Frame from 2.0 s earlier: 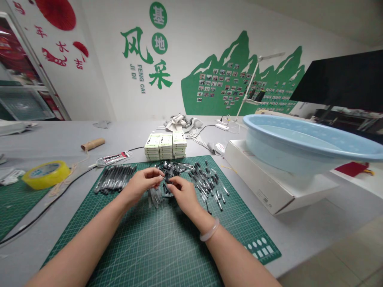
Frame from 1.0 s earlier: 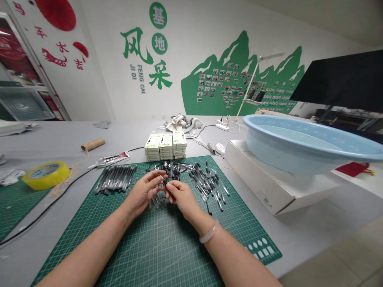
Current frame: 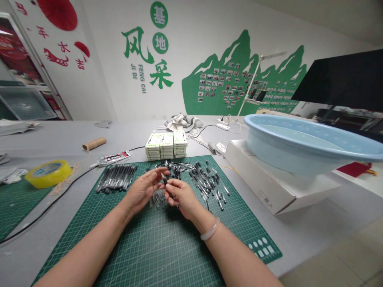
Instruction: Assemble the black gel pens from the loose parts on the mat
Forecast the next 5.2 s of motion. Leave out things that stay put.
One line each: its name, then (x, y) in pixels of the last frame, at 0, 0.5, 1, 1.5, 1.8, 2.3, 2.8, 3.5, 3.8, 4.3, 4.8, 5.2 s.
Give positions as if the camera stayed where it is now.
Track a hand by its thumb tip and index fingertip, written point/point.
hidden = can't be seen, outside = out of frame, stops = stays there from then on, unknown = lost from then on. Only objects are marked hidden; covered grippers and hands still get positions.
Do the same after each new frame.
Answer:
black gel pen: (166, 182) (184, 181) (182, 182) (178, 187) (177, 186) (112, 174) (113, 173) (116, 173) hidden hidden hidden hidden
left hand: (158, 173)/(164, 170) (139, 175)/(141, 175) (138, 178)/(137, 180) (177, 192)/(176, 195) (176, 196)/(176, 197) (114, 177)/(113, 179) (117, 178)/(113, 182) (119, 175)/(115, 178) (126, 176)/(126, 178) (138, 178)/(138, 180) (151, 192)/(146, 197) (152, 190)/(153, 191)
right hand: (167, 185)/(164, 187) (184, 171)/(179, 170) (182, 173)/(177, 172) (178, 176)/(179, 174) (177, 177)/(178, 174) (183, 175)/(184, 172) (203, 167)/(203, 163) (196, 178)/(195, 178) (194, 179)/(194, 178) (193, 181)/(196, 177) (190, 178)/(192, 176) (188, 179)/(189, 178)

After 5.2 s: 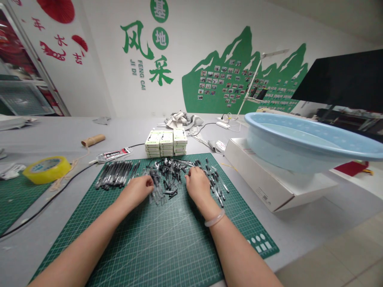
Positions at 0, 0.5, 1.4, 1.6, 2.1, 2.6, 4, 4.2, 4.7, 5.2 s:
black gel pen: hidden hidden hidden hidden hidden (175, 177) (166, 180) (165, 180) (180, 172) (183, 173)
clear pen barrel: hidden hidden hidden hidden hidden (161, 180) (146, 164) (155, 168) (148, 173) hidden
left hand: (152, 187)/(153, 188) (157, 187)/(163, 189) (160, 185)/(160, 189) (162, 188)/(163, 190) (164, 186)/(166, 190) (166, 179)/(170, 179) (148, 159)/(150, 163) (161, 168)/(163, 170) (151, 174)/(151, 175) (150, 183)/(152, 184)
right hand: (188, 176)/(189, 175) (187, 176)/(189, 175) (187, 176)/(188, 175) (187, 176)/(188, 175) (184, 175)/(185, 177) (173, 179)/(175, 179) (165, 182)/(159, 181) (165, 183)/(159, 183) (181, 169)/(175, 170) (183, 168)/(178, 169)

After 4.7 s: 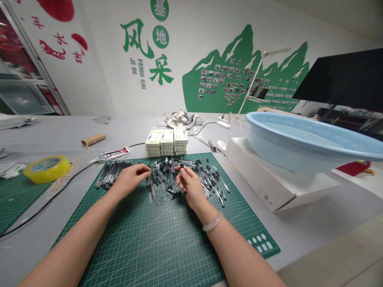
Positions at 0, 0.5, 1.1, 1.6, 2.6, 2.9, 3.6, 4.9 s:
black gel pen: (181, 172) (184, 172) (183, 173) (183, 172) (182, 172) (182, 172) (184, 170) (193, 166)
left hand: (152, 173)/(152, 174) (151, 183)/(152, 184) (134, 173)/(139, 170) (136, 174)/(143, 170) (155, 176)/(151, 184) (145, 174)/(144, 175) (146, 166)/(148, 167) (144, 174)/(148, 172)
right hand: (182, 169)/(176, 169) (184, 168)/(179, 168) (182, 169)/(177, 170) (182, 169)/(177, 170) (182, 170)/(177, 171) (181, 169)/(177, 170) (184, 168)/(178, 169) (192, 164)/(187, 164)

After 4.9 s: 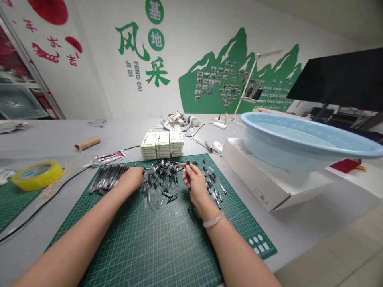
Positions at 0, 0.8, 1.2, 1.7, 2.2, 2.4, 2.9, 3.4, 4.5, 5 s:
black gel pen: (188, 168) (206, 162) (206, 162) (196, 173) hidden hidden hidden (177, 178) (163, 183) (164, 186)
left hand: (139, 177)/(144, 176) (139, 179)/(145, 177) (139, 179)/(145, 177) (140, 180)/(144, 179) (141, 179)/(144, 179) (140, 179)/(144, 177) (148, 176)/(150, 174) (170, 187)/(171, 183) (160, 176)/(160, 174) (158, 177)/(160, 175)
right hand: (187, 166)/(183, 166) (204, 160)/(200, 160) (203, 160)/(199, 161) (197, 176)/(195, 178) (198, 178)/(193, 179) (198, 179)/(193, 179) (185, 185)/(184, 182) (170, 186)/(175, 182) (161, 185)/(159, 185) (163, 182)/(159, 192)

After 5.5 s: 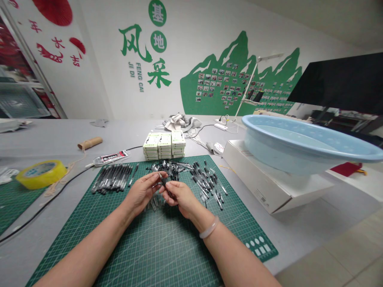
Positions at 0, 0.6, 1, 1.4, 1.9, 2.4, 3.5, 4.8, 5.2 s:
black gel pen: (166, 186) (166, 187) (164, 187) (164, 187) (164, 186) (164, 187) (178, 182) stops
left hand: (160, 175)/(164, 173) (160, 175)/(163, 174) (160, 177)/(164, 177) (161, 178)/(164, 178) (160, 177)/(162, 175) (160, 178)/(165, 176) (169, 173)/(163, 166) (149, 166)/(155, 163) (145, 166)/(152, 164)
right hand: (166, 182)/(161, 191) (166, 183)/(162, 192) (166, 184)/(162, 194) (165, 185)/(161, 194) (165, 184)/(161, 193) (164, 185)/(161, 194) (178, 174)/(175, 179) stops

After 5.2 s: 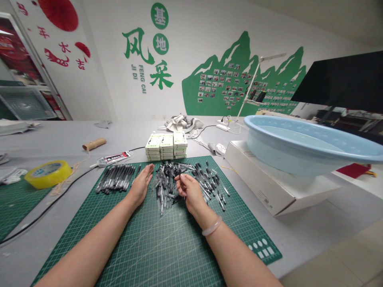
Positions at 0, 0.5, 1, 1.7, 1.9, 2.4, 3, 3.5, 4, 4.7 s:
left hand: (148, 166)/(154, 165) (145, 169)/(152, 167) (147, 168)/(153, 168) (156, 170)/(159, 168) (156, 170)/(159, 168) (151, 175)/(154, 173) (150, 191)/(154, 184) (150, 190)/(152, 185) (149, 187)/(150, 185) (153, 183)/(152, 183)

